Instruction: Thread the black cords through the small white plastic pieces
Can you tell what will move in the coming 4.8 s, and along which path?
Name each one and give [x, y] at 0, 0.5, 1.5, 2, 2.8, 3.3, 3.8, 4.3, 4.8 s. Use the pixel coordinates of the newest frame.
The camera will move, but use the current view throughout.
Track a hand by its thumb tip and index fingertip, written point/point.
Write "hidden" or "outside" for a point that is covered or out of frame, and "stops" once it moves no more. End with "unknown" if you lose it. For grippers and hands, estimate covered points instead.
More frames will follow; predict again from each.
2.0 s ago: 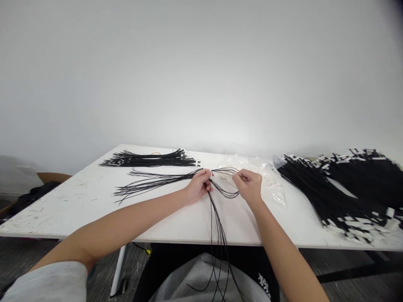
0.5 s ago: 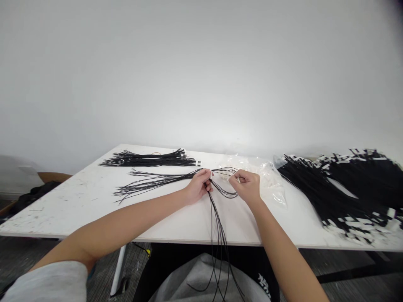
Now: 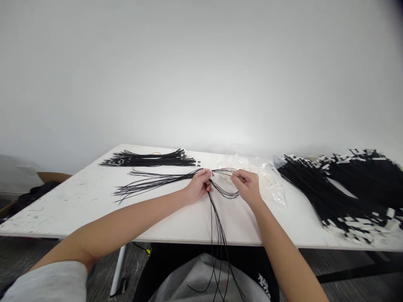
left hand: [213, 171]/[212, 175] [212, 171]/[212, 175] [213, 172]/[212, 177] [214, 173]/[214, 178] [215, 174]/[215, 179] [215, 174]/[215, 180] [216, 176]/[215, 180] [216, 176]/[216, 181] [211, 169]/[219, 180]
right hand: [234, 178]/[234, 183] [234, 179]/[234, 182] [230, 175]/[227, 172] [225, 175]/[224, 177] [227, 175]/[225, 177] [225, 176]/[224, 178] [224, 177]/[223, 180] [223, 176]/[223, 179] [226, 174]/[225, 175]

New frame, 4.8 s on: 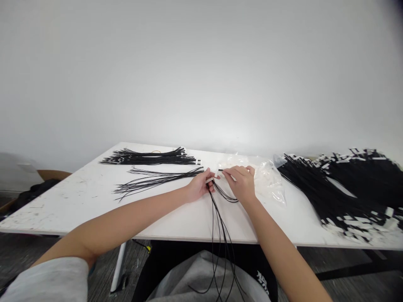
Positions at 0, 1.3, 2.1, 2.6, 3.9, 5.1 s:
right hand: [226, 172]/[225, 173] [224, 175]/[222, 173] [213, 184]/[211, 189] [214, 184]/[212, 187] [235, 170]/[234, 172] [227, 176]/[226, 177]

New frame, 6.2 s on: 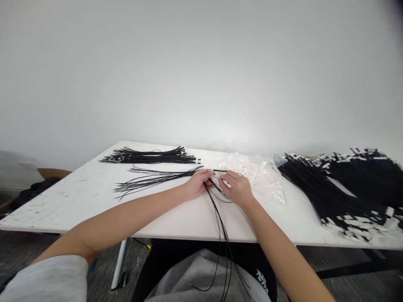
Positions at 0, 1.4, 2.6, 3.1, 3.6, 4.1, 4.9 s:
right hand: [222, 179]/[221, 180] [215, 185]/[212, 186] [212, 186]/[208, 185] [232, 168]/[229, 168] [254, 159]/[251, 156] [232, 177]/[232, 180] [230, 179]/[230, 182]

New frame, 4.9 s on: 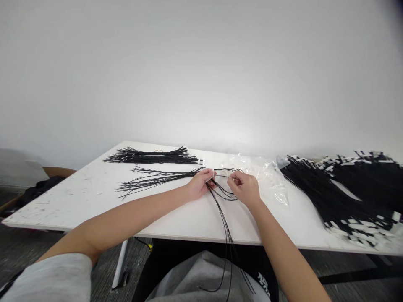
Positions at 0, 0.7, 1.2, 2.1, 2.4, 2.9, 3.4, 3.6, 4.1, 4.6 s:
right hand: [232, 180]/[232, 183] [221, 179]/[220, 180] [219, 179]/[220, 180] [217, 190]/[214, 190] [216, 187]/[213, 186] [214, 185]/[209, 185] [215, 187]/[209, 185] [214, 186]/[209, 186] [217, 182]/[214, 180] [259, 161]/[255, 160]

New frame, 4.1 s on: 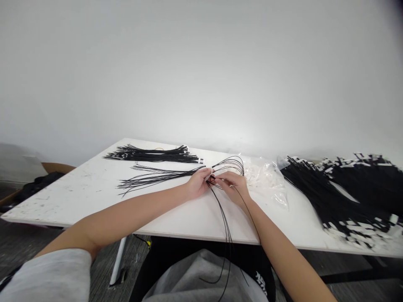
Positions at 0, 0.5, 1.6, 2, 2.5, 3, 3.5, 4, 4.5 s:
right hand: [218, 181]/[215, 179] [260, 161]/[256, 160] [235, 171]/[237, 175] [234, 174]/[236, 176] [235, 174]/[234, 177] [233, 176]/[230, 177] [223, 177]/[221, 179] [221, 178]/[220, 182] [215, 188]/[211, 189]

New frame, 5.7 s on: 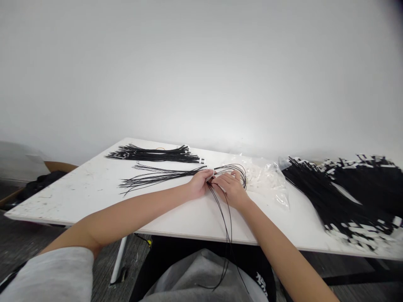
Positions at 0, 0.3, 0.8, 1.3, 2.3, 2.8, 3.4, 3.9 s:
right hand: [216, 184]/[214, 183] [242, 167]/[238, 168] [261, 164]/[258, 164] [230, 178]/[233, 182] [229, 180]/[230, 183] [228, 178]/[226, 178] [224, 180]/[221, 180] [223, 180]/[221, 181]

